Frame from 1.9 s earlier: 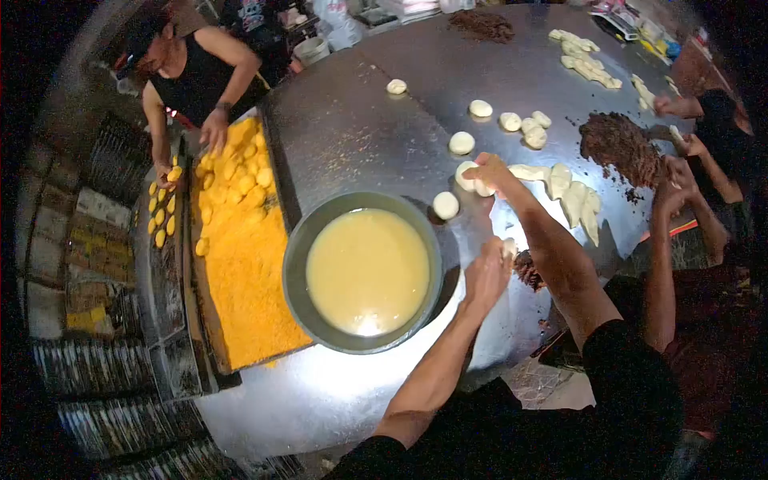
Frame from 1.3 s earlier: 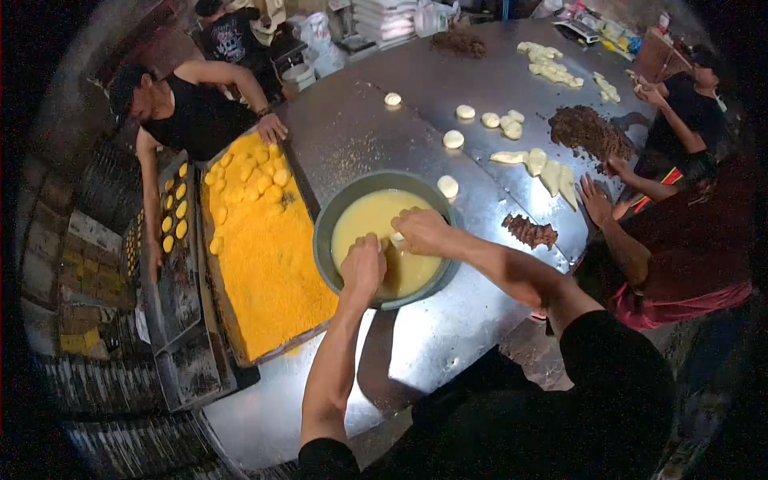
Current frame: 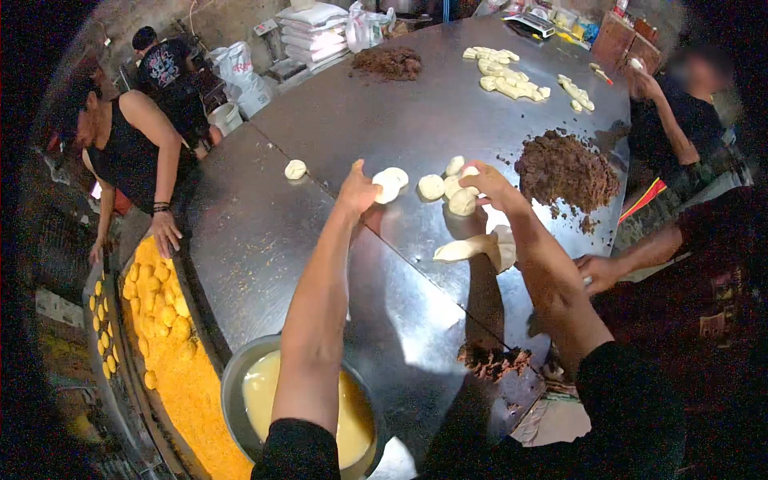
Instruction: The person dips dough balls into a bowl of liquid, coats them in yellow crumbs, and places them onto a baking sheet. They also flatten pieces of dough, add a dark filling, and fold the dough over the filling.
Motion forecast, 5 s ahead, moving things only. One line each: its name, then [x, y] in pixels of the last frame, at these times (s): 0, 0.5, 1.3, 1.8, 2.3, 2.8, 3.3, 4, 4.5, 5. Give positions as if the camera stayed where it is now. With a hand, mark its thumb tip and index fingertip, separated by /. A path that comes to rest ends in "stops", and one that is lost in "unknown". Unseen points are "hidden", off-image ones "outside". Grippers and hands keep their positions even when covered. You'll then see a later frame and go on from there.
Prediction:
round dough ball: [384, 190] [431, 198] [296, 413] hidden hidden hidden hidden hidden hidden hidden
round dough ball: [395, 178] [429, 171] [280, 410] hidden hidden hidden hidden hidden hidden hidden
bunch of dough balls: [452, 190] [450, 206] [312, 433] hidden hidden hidden hidden hidden hidden hidden
round dough ball: [295, 169] [295, 169] [295, 169] [295, 169] [285, 173] [430, 171] [276, 416] hidden hidden hidden
round dough ball: hidden hidden hidden hidden [420, 176] [412, 177] [274, 416] hidden hidden hidden
round dough ball: hidden [507, 312] [507, 312] [507, 312] [507, 312] [507, 312] [507, 312] [501, 320] [328, 455] hidden
left hand: [382, 186]/[371, 173] [440, 177]/[428, 171] [265, 418]/[277, 400] outside/[202, 472] outside outside outside outside outside outside
right hand: [466, 202]/[458, 177] [448, 198]/[439, 179] [309, 440]/[293, 407] [301, 234]/[297, 215] [286, 171]/[290, 166] [418, 173]/[421, 164] [289, 422]/[279, 407] [499, 309]/[504, 293] [324, 459]/[318, 443] [486, 236]/[485, 208]

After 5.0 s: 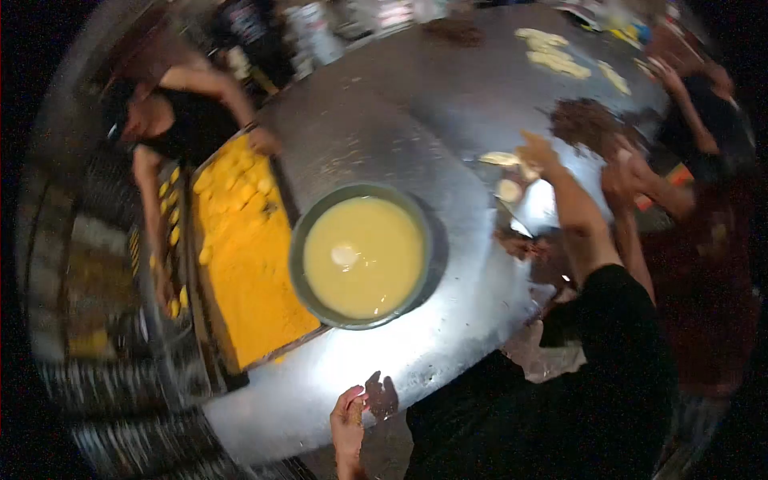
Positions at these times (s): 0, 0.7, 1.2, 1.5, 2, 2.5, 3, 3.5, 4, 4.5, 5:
strip of dough: [500, 158] [524, 196] [356, 393] [350, 385] [341, 371] [332, 357] [332, 357] [332, 357] [332, 357] [332, 357] hidden
piece of dough: hidden hidden hidden [267, 423] [282, 414] [263, 404] [287, 401] [386, 365] [382, 363] [372, 378] [309, 396]
pinch of dark filling: hidden hidden hidden hidden hidden hidden hidden hidden [542, 252] [378, 375] hidden
left hand: [359, 396]/[360, 388] [434, 353]/[436, 329] [270, 403]/[263, 395] [267, 426]/[252, 410] [279, 415]/[276, 400] [254, 401]/[251, 386] [248, 405]/[276, 415] [384, 362]/[387, 352] [380, 365]/[380, 353] [363, 373]/[374, 365] [319, 395]/[313, 376]
right hand: [521, 151]/[521, 131] [511, 191]/[518, 179] [350, 411]/[349, 398] [267, 426]/[260, 406] [281, 418]/[274, 403] [260, 421]/[257, 406] [266, 382]/[270, 370] [437, 357]/[439, 335] [538, 265]/[542, 263] [382, 381]/[386, 370] [326, 415]/[314, 405]

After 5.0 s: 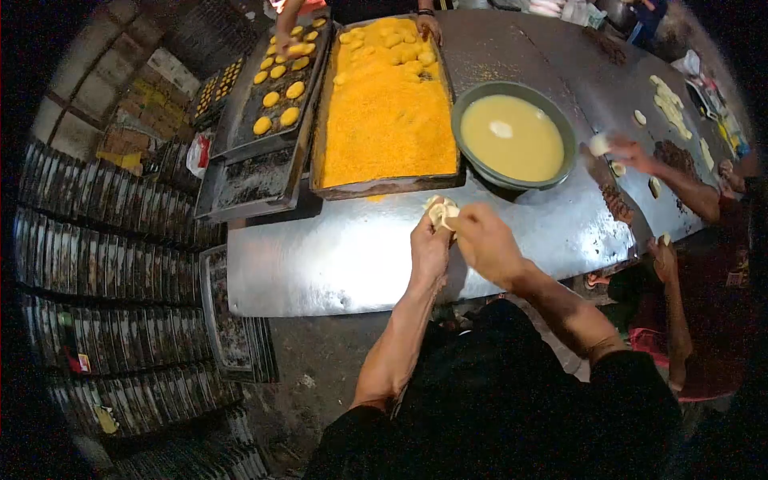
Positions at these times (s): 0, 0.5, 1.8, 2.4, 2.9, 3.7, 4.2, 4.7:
strip of dough: hidden hidden [428, 228] [388, 247] [367, 252] [487, 229] [547, 200] [542, 229]
left hand: [450, 219]/[444, 203] [433, 175]/[458, 179] [425, 222]/[417, 222] [386, 244]/[377, 242] [349, 255]/[354, 239] [456, 235]/[451, 214] [532, 174]/[535, 191] [546, 232]/[543, 226]
right hand: [458, 237]/[452, 219] [473, 189]/[467, 169] [485, 247]/[484, 223] [500, 264]/[497, 240] [398, 234]/[398, 223] [501, 222]/[495, 204] [553, 175]/[545, 186] [616, 218]/[618, 216]

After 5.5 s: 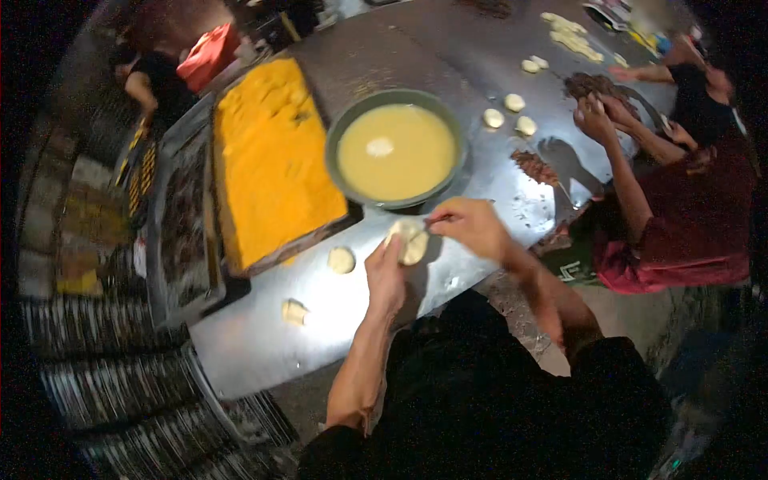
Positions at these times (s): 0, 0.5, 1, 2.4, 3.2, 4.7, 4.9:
strip of dough: [409, 240] [358, 259] [337, 260] hidden [365, 239] stops
piece of dough: [294, 312] [294, 312] [294, 312] [303, 321] [321, 304] [409, 269] [398, 256]
pinch of dark filling: hidden hidden hidden hidden hidden [542, 182] [500, 186]
left hand: [395, 237]/[406, 234] [349, 269]/[348, 254] [312, 266]/[323, 250] [298, 323]/[286, 310] [315, 302]/[309, 292] [407, 268]/[406, 261] [392, 253]/[393, 251]
right hand: [438, 225]/[435, 217] [351, 254]/[347, 246] [339, 265]/[329, 247] [392, 279]/[386, 262] [379, 252]/[367, 241] [538, 191]/[543, 190] [505, 180]/[497, 177]

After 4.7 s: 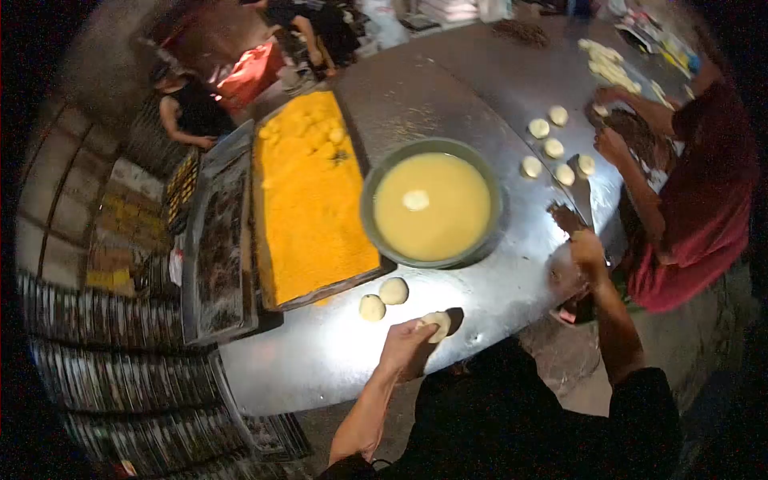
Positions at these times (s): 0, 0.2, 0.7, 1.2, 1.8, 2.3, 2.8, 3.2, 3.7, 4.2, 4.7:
piece of dough: [372, 308] [372, 308] [372, 308] [372, 308] [372, 308] [372, 308] [372, 308] [377, 307] [325, 334] stops
piece of dough: [436, 325] [425, 315] [379, 326] [353, 346] [362, 315] [452, 340] [422, 334] [399, 329] [374, 323] stops
pinch of dark filling: [577, 234] [531, 251] [374, 328] hidden hidden hidden hidden hidden hidden hidden hidden
left hand: [432, 328]/[432, 319] [418, 315]/[420, 311] [368, 330]/[373, 319] [339, 353]/[339, 332] [323, 312]/[357, 297] [404, 347]/[413, 338] [325, 368]/[328, 362] [365, 307]/[359, 307] [312, 335]/[301, 325] [364, 307]/[357, 299] [403, 293]/[398, 285]
right hand: [573, 244]/[578, 242] [536, 246]/[529, 241] [378, 317]/[375, 309] [361, 365]/[350, 354] [363, 323]/[354, 314] [452, 354]/[448, 349] [425, 335]/[412, 311] [455, 351]/[453, 341] [418, 332]/[413, 317] [578, 164]/[582, 164] [602, 134]/[605, 130]

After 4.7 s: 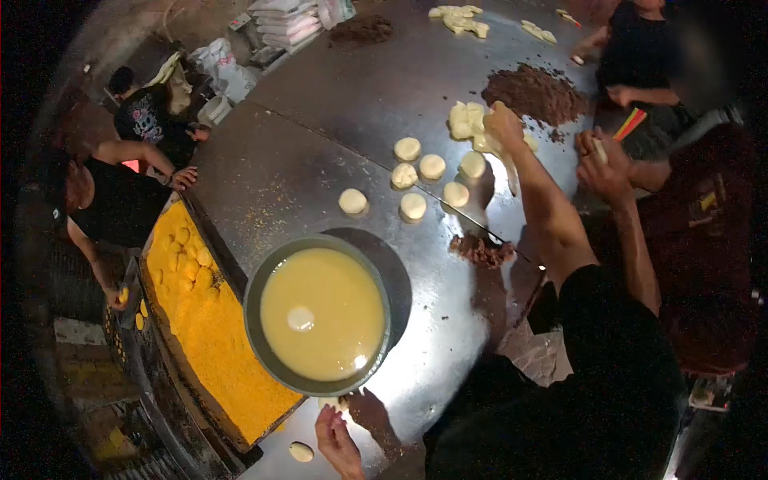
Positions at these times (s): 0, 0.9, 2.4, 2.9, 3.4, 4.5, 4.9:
piece of dough: [490, 130] [339, 440] [372, 423] [346, 450] outside [413, 426] hidden
pinch of dark filling: hidden hidden [491, 286] [347, 449] hidden hidden hidden
left hand: [336, 420]/[328, 410] [331, 444]/[330, 427] [368, 422]/[371, 413] [337, 454]/[337, 439] outside/[317, 477] [380, 452]/[383, 434] [289, 476]/[286, 470]
right hand: [486, 121]/[488, 113] [352, 449]/[333, 425] [491, 294]/[492, 290] [347, 436]/[335, 427] outside [425, 431]/[412, 428] [383, 423]/[364, 411]

